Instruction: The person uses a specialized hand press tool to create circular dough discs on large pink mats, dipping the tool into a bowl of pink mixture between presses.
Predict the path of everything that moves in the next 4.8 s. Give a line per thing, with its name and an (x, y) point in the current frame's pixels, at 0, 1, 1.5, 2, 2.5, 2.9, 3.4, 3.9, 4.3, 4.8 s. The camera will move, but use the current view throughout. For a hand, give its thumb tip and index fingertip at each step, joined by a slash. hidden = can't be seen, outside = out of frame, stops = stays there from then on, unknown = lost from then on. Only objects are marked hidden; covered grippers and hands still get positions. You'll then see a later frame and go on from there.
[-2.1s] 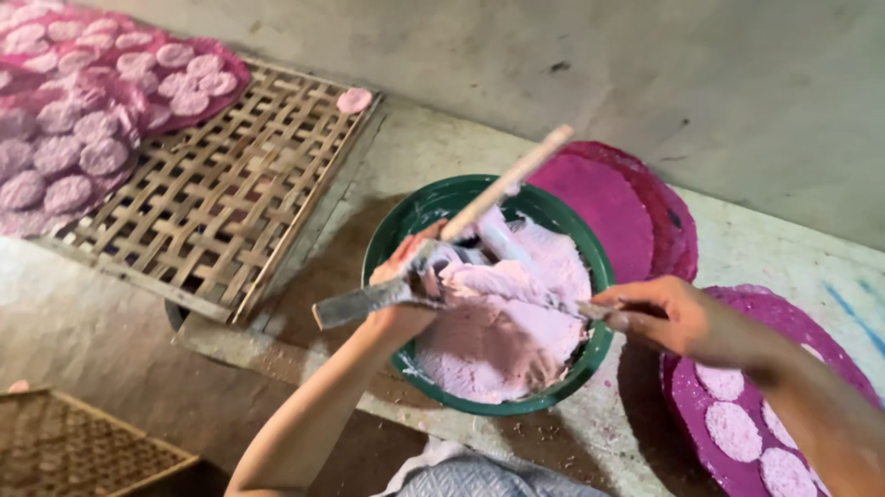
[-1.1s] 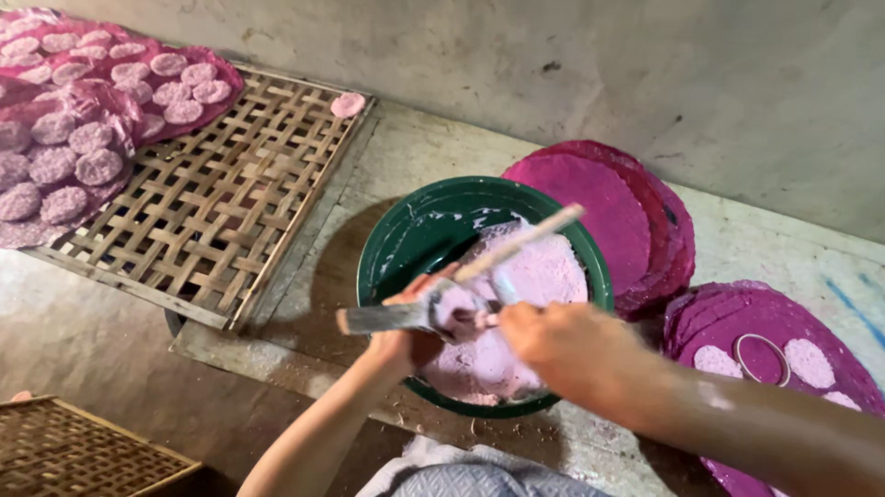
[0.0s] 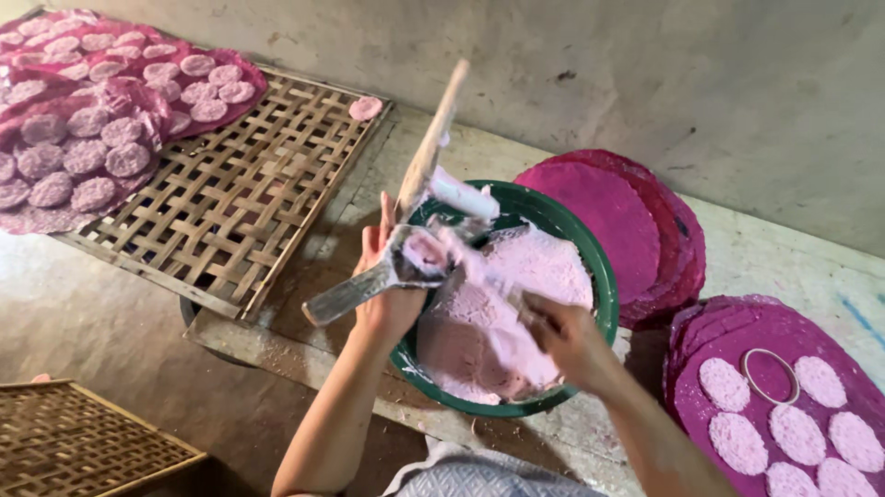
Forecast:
wooden press half with brass barrel: (415, 258) (646, 372) outside outside (753, 470) outside (833, 363) (820, 361) (806, 339) (814, 344)
wooden press half with white plunger: (418, 186) (842, 347) outside outside outside outside (884, 351) (858, 346) (849, 330) (860, 336)
dough-covered spatula: (495, 283) (421, 344) stops
left hand: (429, 269)/(412, 230) (666, 416)/(690, 379) outside outside outside/(776, 483) (882, 393)/outside (769, 256)/(791, 249) (745, 255)/(760, 255) (745, 230)/(770, 237) (748, 239)/(777, 244)
right hand: (522, 326)/(512, 301) outside/(884, 254) outside outside outside outside outside outside (883, 366)/(874, 414) outside

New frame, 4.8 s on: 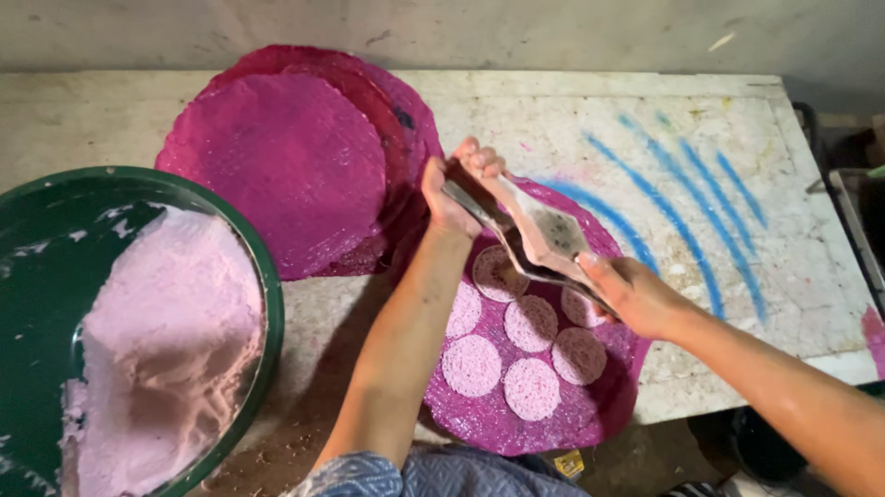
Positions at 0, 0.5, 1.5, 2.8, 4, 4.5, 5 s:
wooden press half with brass barrel: (519, 257) (513, 246) (694, 345) (642, 358) (465, 297) (441, 306) (453, 276)
wooden press half with white plunger: (553, 235) (552, 236) (736, 371) (690, 385) (481, 271) (456, 279) (472, 258)
thin white ring mold: (501, 273) (501, 273) (501, 220) (444, 297) (442, 307) stops
left hand: (438, 156)/(467, 154) (452, 135)/(489, 132) (479, 213)/(463, 172) (445, 336)/(436, 249) (365, 215)/(386, 226) (337, 215)/(361, 231) (348, 194)/(372, 210)
right hand: (583, 258)/(598, 313) (583, 268)/(576, 301) (737, 419)/(670, 370) (701, 433)/(637, 364) (521, 274)/(542, 303) (500, 277)/(513, 311) (503, 258)/(518, 286)

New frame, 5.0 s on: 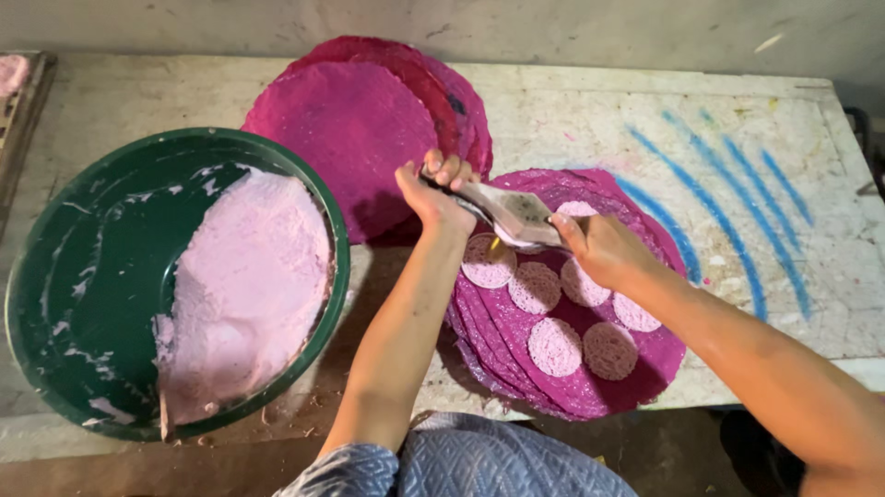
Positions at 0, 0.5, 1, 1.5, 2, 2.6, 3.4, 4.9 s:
wooden press half with brass barrel: (503, 232) (504, 230) (585, 240) (659, 263) (362, 186) (372, 179) stops
wooden press half with white plunger: (523, 214) (527, 216) (616, 239) (689, 265) (347, 177) (358, 185) stops
thin white ring mold: (488, 261) (488, 261) (487, 265) (488, 265) (375, 337) (370, 329) hidden hidden
round magenta mat with dough discs: (573, 286) (573, 286) (573, 286) (573, 286) (573, 286) (559, 296) (572, 291) (818, 162)
left hand: (408, 157)/(430, 171) (449, 225)/(463, 222) (457, 294)/(472, 266) (493, 299)/(479, 220) (400, 367)/(374, 310) (452, 257)/(461, 238) (473, 216)/(467, 209) (696, 164)/(694, 149)
right hand: (550, 219)/(561, 250) (563, 226)/(563, 262) (640, 274)/(593, 295) (701, 302)/(631, 307) (387, 212)/(404, 201) (665, 302)/(670, 290) (664, 296)/(668, 297) (784, 173)/(798, 155)

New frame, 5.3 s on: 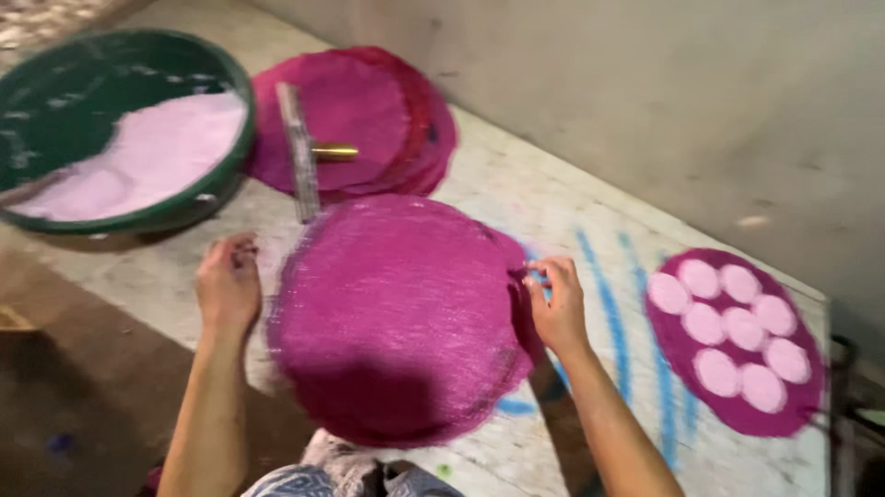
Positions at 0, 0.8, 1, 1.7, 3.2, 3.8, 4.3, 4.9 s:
wooden press half with brass barrel: (307, 152) (322, 140) (346, 151) outside outside outside outside outside
wooden press half with white plunger: (295, 152) (338, 127) (366, 136) outside outside outside outside outside
dough-covered spatula: (35, 186) (35, 186) (35, 186) (35, 186) (106, 157) (70, 257) (67, 195) outside
thin white ring mold: hidden (339, 337) (337, 334) (316, 342) stops
left hand: (245, 253)/(250, 235) (296, 369)/(303, 362) (302, 335)/(323, 321) (172, 477)/(198, 471) (7, 187)/outside outside outside outside
right hand: (529, 281)/(533, 267) (344, 181)/(354, 186) (386, 197)/(386, 205) outside/(246, 482) (131, 166)/(139, 167) (89, 274)/(67, 251) (75, 205)/(95, 201) outside

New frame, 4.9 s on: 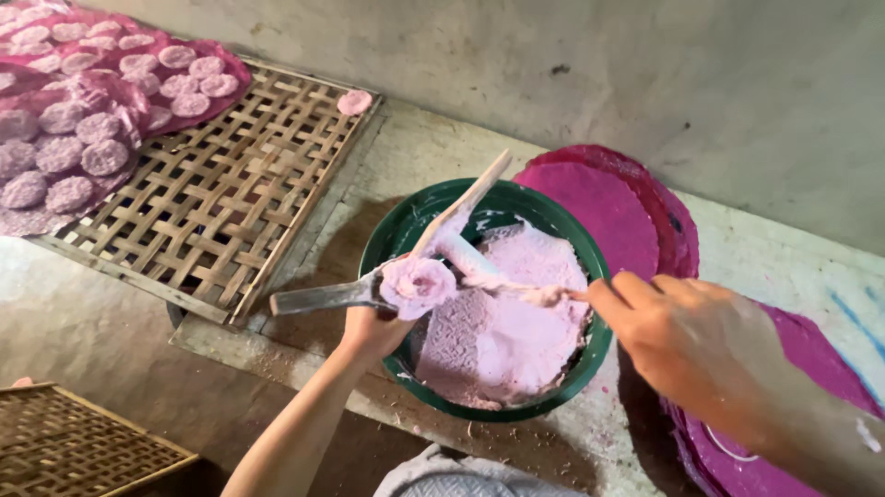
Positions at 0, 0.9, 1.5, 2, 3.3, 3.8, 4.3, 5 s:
wooden press half with brass barrel: (401, 287) (440, 298) (437, 297) (401, 281) (593, 360) (772, 432) outside (797, 400)
wooden press half with white plunger: (445, 231) (485, 254) (481, 249) (436, 198) (726, 299) outside outside (838, 382)
dough-covered spatula: (532, 291) (478, 298) (472, 299) (446, 245) (463, 317) stops
left hand: (443, 306)/(440, 278) (470, 309)/(471, 268) (464, 304)/(463, 250) (422, 256)/(400, 223) (618, 402)/(635, 361) (792, 443)/(815, 430) outside (702, 295)/(721, 293)
right hand: (619, 327)/(582, 300) (521, 322)/(514, 307) (515, 311)/(507, 290) (503, 302)/(486, 270) (803, 305)/(712, 236) outside outside outside/(854, 438)

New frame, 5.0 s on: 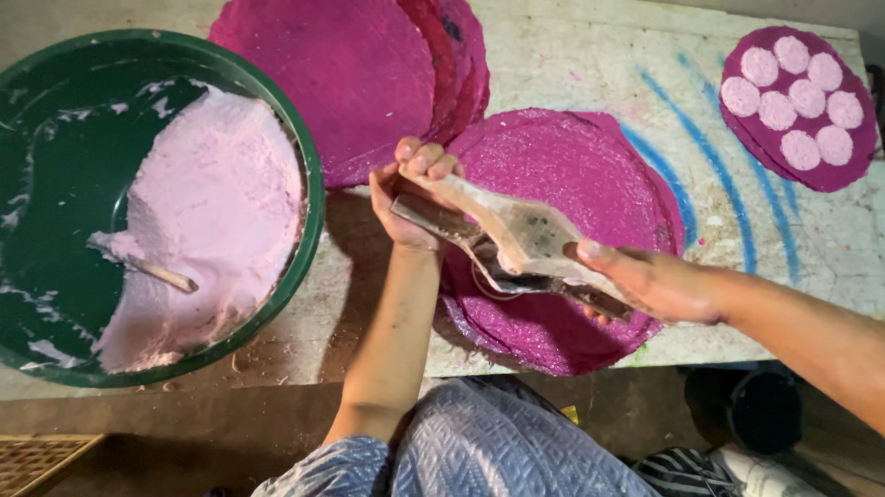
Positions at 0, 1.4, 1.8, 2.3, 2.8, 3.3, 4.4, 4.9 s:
wooden press half with brass barrel: (495, 265) (495, 248) (499, 234) (636, 232) (617, 230) (495, 202) (485, 211) (494, 189)
wooden press half with white plunger: (532, 235) (533, 227) (548, 231) (707, 245) (671, 242) (525, 176) (511, 189) (519, 170)
thin white ring mold: (501, 273) (501, 273) (501, 273) (496, 271) (489, 213) stops
left hand: (380, 170)/(401, 162) (403, 151)/(424, 147) (415, 137)/(461, 134) (500, 305)/(491, 222) (510, 226)/(494, 154) (371, 90)/(410, 107) (384, 111)/(409, 129) (393, 91)/(419, 108)
right hand: (583, 249)/(574, 278) (575, 237)/(586, 295) (593, 258)/(571, 291) (738, 298)/(639, 266) (703, 285)/(618, 280) (566, 182)/(575, 235) (542, 192)/(559, 238) (547, 184)/(563, 220)

